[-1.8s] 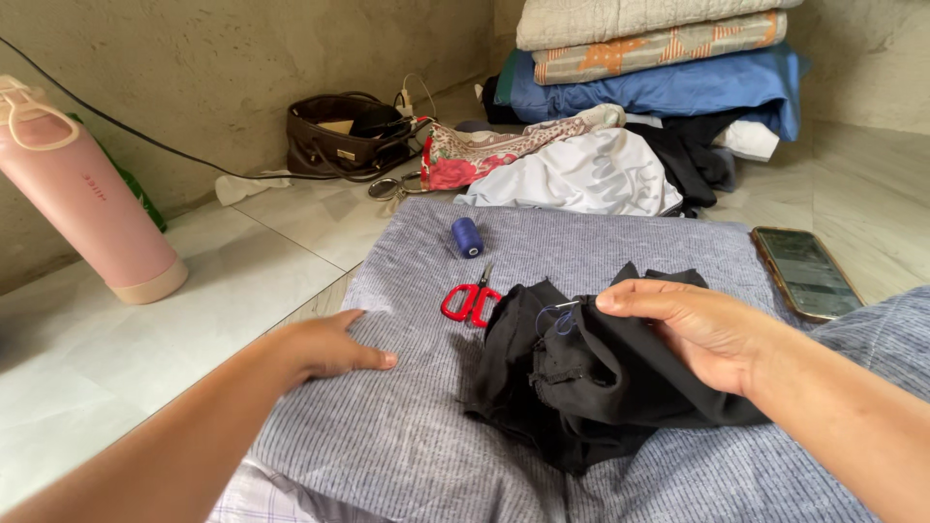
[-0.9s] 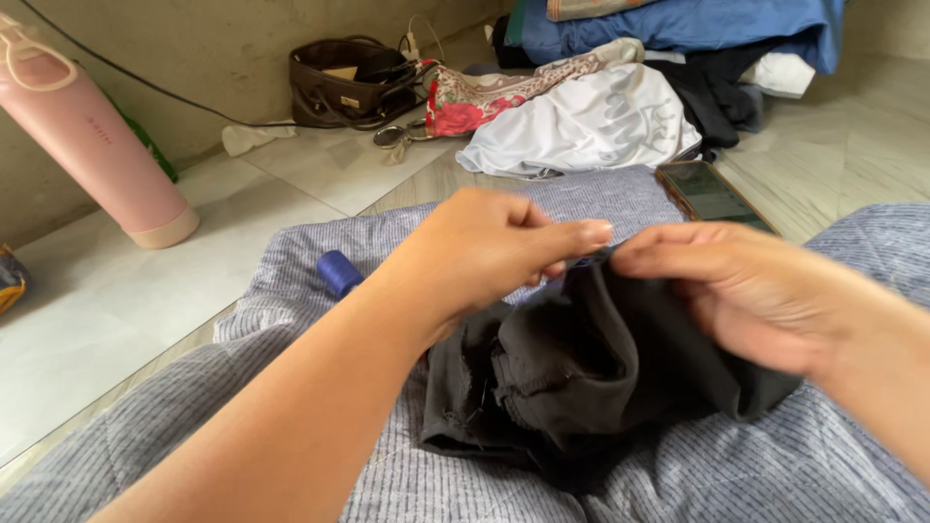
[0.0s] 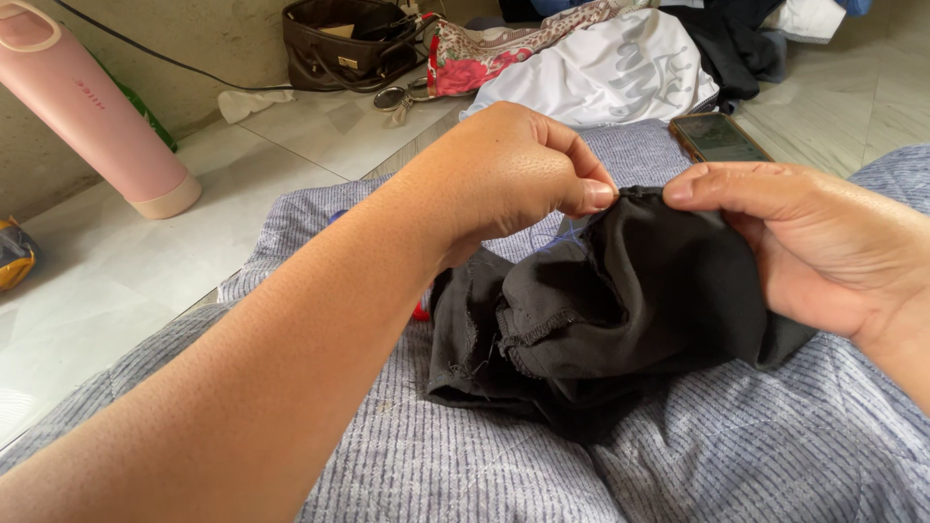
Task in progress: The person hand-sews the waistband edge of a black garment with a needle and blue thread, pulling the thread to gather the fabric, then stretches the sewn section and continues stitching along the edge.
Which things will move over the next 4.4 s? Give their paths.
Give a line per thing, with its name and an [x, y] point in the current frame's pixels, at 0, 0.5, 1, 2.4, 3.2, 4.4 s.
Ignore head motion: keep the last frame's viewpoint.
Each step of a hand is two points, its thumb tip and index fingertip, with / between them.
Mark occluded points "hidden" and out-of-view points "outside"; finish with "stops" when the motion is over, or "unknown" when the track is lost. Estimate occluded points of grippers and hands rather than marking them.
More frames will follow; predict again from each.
sewing needle with blue thread: [622, 192] [623, 184] [632, 203] [628, 209] [630, 189] hidden
left hand: [602, 201]/[603, 200] [607, 198]/[610, 198] [617, 209]/[614, 209] [617, 220]/[621, 218] [616, 198]/[619, 193] [602, 200]/[613, 206]
right hand: [684, 187]/[669, 199] [683, 178]/[665, 189] [693, 189]/[662, 207] [677, 208]/[660, 218] [700, 179]/[686, 187] [651, 213]/[644, 222]

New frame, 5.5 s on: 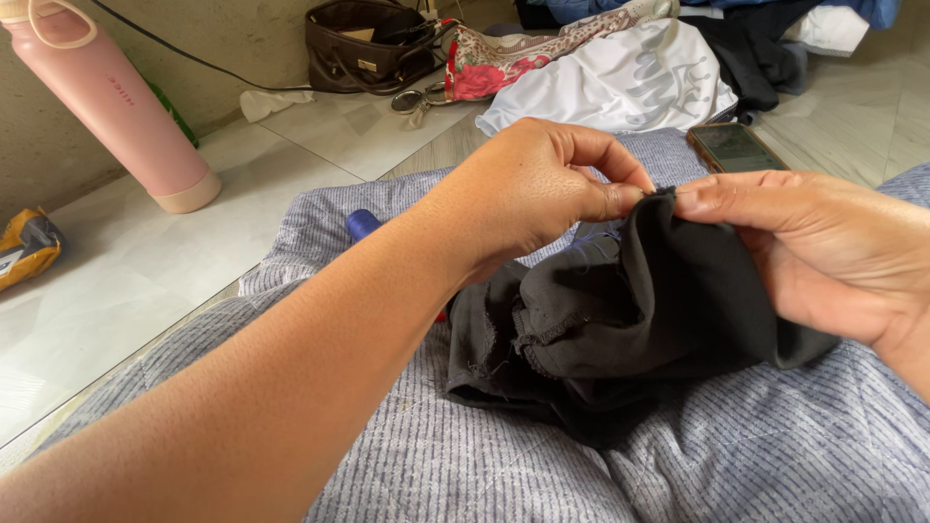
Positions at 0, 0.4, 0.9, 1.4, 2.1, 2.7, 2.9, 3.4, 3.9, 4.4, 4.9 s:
black garment: [632, 312] [632, 313] [632, 307] [645, 301] [646, 291] [638, 308] [642, 312] [645, 303] [650, 295] stops
sewing needle with blue thread: [651, 193] [637, 193] [641, 182] [646, 169] [641, 160] [639, 186] [638, 194] [650, 175] [654, 162] [654, 166] [653, 158]
left hand: [642, 203]/[641, 203] [619, 200]/[627, 190] [626, 189]/[632, 186] [638, 181]/[633, 179] [631, 172]/[631, 166] [608, 178]/[621, 183] [611, 194]/[619, 188] [638, 181]/[641, 183] [643, 176]/[641, 171] [641, 168]/[638, 162] [640, 164]/[633, 164]
right hand: [694, 193]/[672, 207] [707, 193]/[671, 208] [726, 180]/[686, 208] [740, 178]/[758, 153] [721, 166]/[686, 186] [672, 206]/[668, 206] [692, 195]/[670, 203] [721, 180]/[684, 196] [743, 163]/[703, 192] [724, 164]/[700, 177] [734, 158]/[707, 171]

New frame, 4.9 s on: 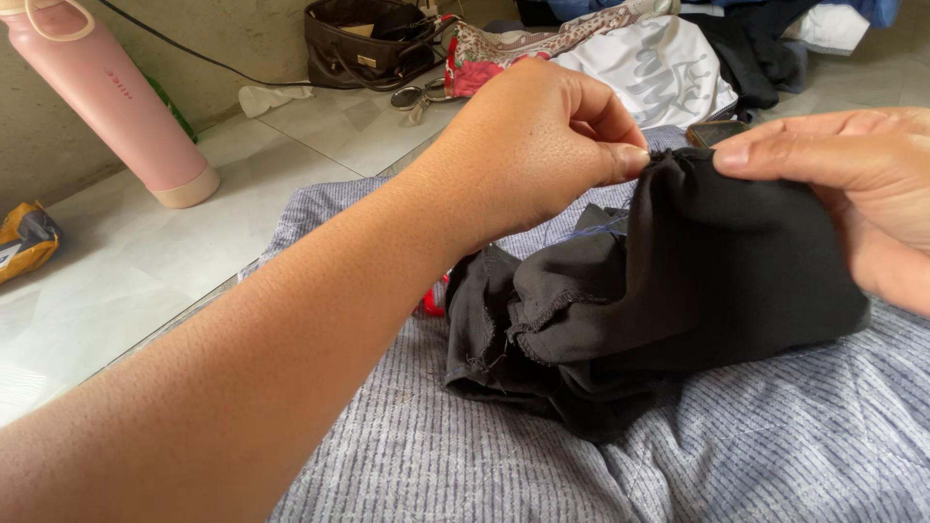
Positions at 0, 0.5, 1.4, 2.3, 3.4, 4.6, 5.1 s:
sewing needle with blue thread: [654, 154] [651, 152] [644, 171] [688, 167] [684, 173] [681, 150] [679, 159]
left hand: [640, 160]/[633, 159] [634, 169]/[626, 167] [627, 183]/[626, 178] [678, 180]/[680, 177] [671, 195]/[660, 178] [654, 160]/[658, 164] [658, 172]/[655, 176]
right hand: [736, 154]/[708, 168] [752, 162]/[726, 128] [767, 171]/[775, 159] [755, 175]/[746, 155] [754, 172]/[721, 129] [748, 184]/[733, 150] [771, 156]/[744, 159]

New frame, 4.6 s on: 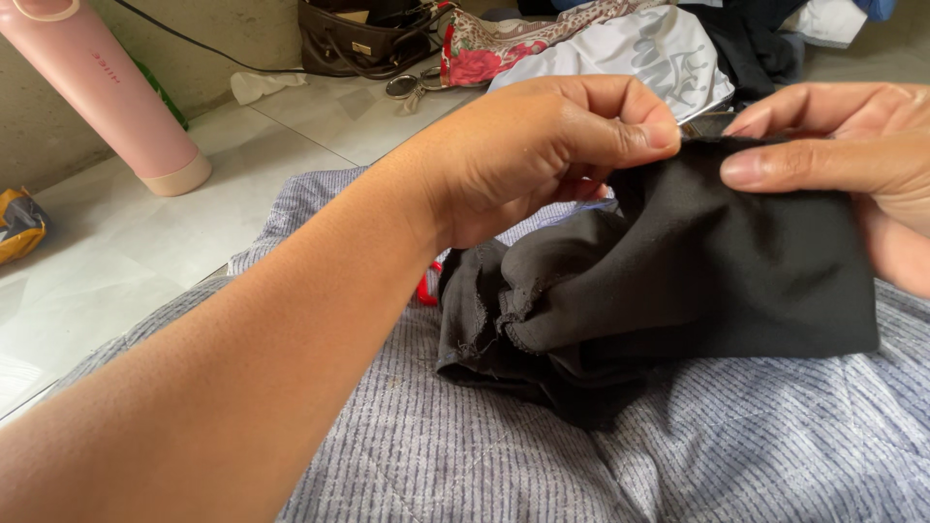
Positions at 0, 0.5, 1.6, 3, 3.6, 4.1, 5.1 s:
black garment: [654, 279] [656, 276] [655, 267] [652, 283] [634, 313] [634, 315] [650, 303]
sewing needle with blue thread: [684, 137] [682, 145] [687, 130] [660, 164] [608, 226] [607, 200] [669, 173]
left hand: [657, 147]/[661, 151] [661, 158]/[658, 163] [666, 148]/[658, 151] [637, 159]/[614, 174] [591, 226]/[578, 232] [588, 208]/[583, 214] [648, 181]/[662, 195]
right hand: [748, 176]/[734, 141] [772, 148]/[744, 150] [749, 122]/[738, 134] [709, 151]/[672, 175] [660, 216]/[636, 231] [665, 196]/[644, 211] [722, 177]/[695, 206]

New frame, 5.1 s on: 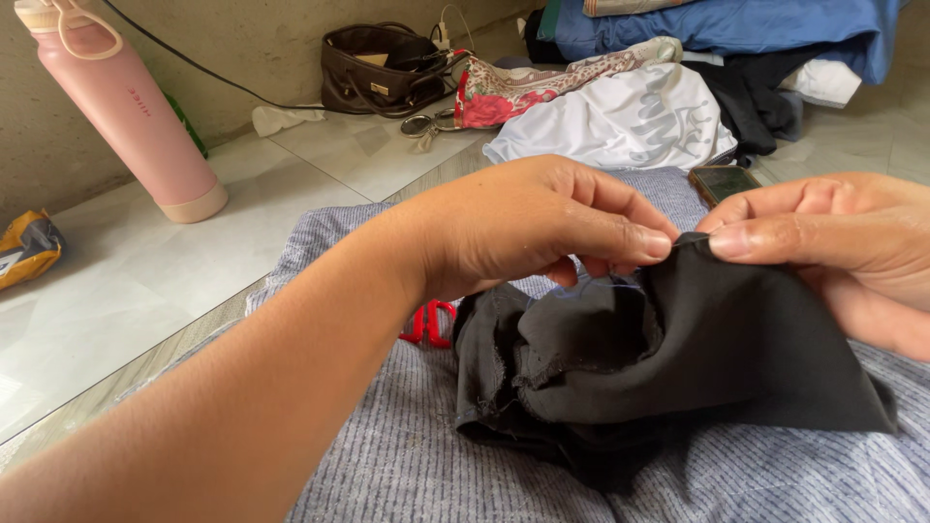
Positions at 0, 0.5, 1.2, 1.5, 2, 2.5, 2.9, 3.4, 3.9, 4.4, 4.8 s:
black garment: [661, 356] [667, 352] [665, 367] [658, 348] [650, 343] [659, 342] [663, 330] [662, 331] [660, 332] [659, 338] [655, 350]
sewing needle with blue thread: [680, 240] [669, 238] [658, 261] [659, 238] [670, 229] [658, 236] [657, 214] [659, 215] [657, 217] [650, 225] [650, 243]
left hand: [661, 248]/[674, 258] [644, 237]/[675, 237] [642, 267]/[650, 274] [636, 242]/[661, 245] [646, 226]/[661, 232] [637, 235]/[637, 247] [643, 213]/[627, 224] [637, 212]/[633, 226] [637, 212]/[632, 225] [635, 222]/[625, 238] [634, 241]/[618, 260]
right hand: [729, 237]/[704, 260] [726, 222]/[707, 243] [700, 258]/[686, 265] [709, 233]/[674, 251] [704, 219]/[662, 238] [713, 227]/[696, 233] [730, 224]/[725, 209] [721, 231]/[702, 205] [710, 204]/[694, 216] [702, 222]/[676, 236] [693, 231]/[672, 243]

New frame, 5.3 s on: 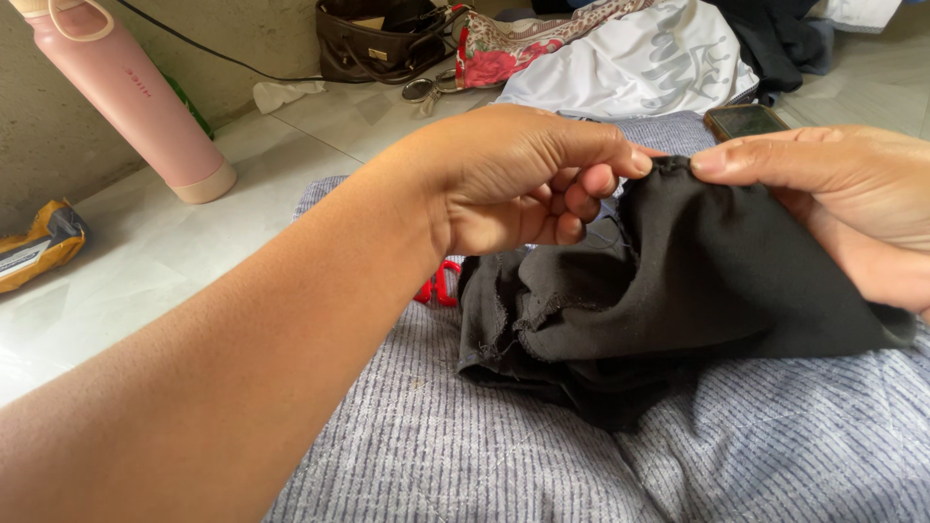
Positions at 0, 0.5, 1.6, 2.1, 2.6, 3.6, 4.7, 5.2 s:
sewing needle with blue thread: [660, 161] [685, 151] [671, 151] [671, 165] [660, 166] [674, 151] [668, 172] [672, 165]
left hand: [643, 160]/[629, 174] [668, 157]/[637, 169] [650, 148]/[623, 159] [639, 177]/[645, 185] [622, 178]/[647, 176] [639, 158]/[669, 157] [635, 158]/[615, 180] [668, 148]/[662, 168]
right hand: [717, 163]/[678, 188] [721, 152]/[682, 176] [736, 159]/[725, 140] [735, 158]/[718, 151] [739, 158]/[712, 144] [731, 143]/[719, 148] [715, 175]/[707, 176] [740, 158]/[716, 174]

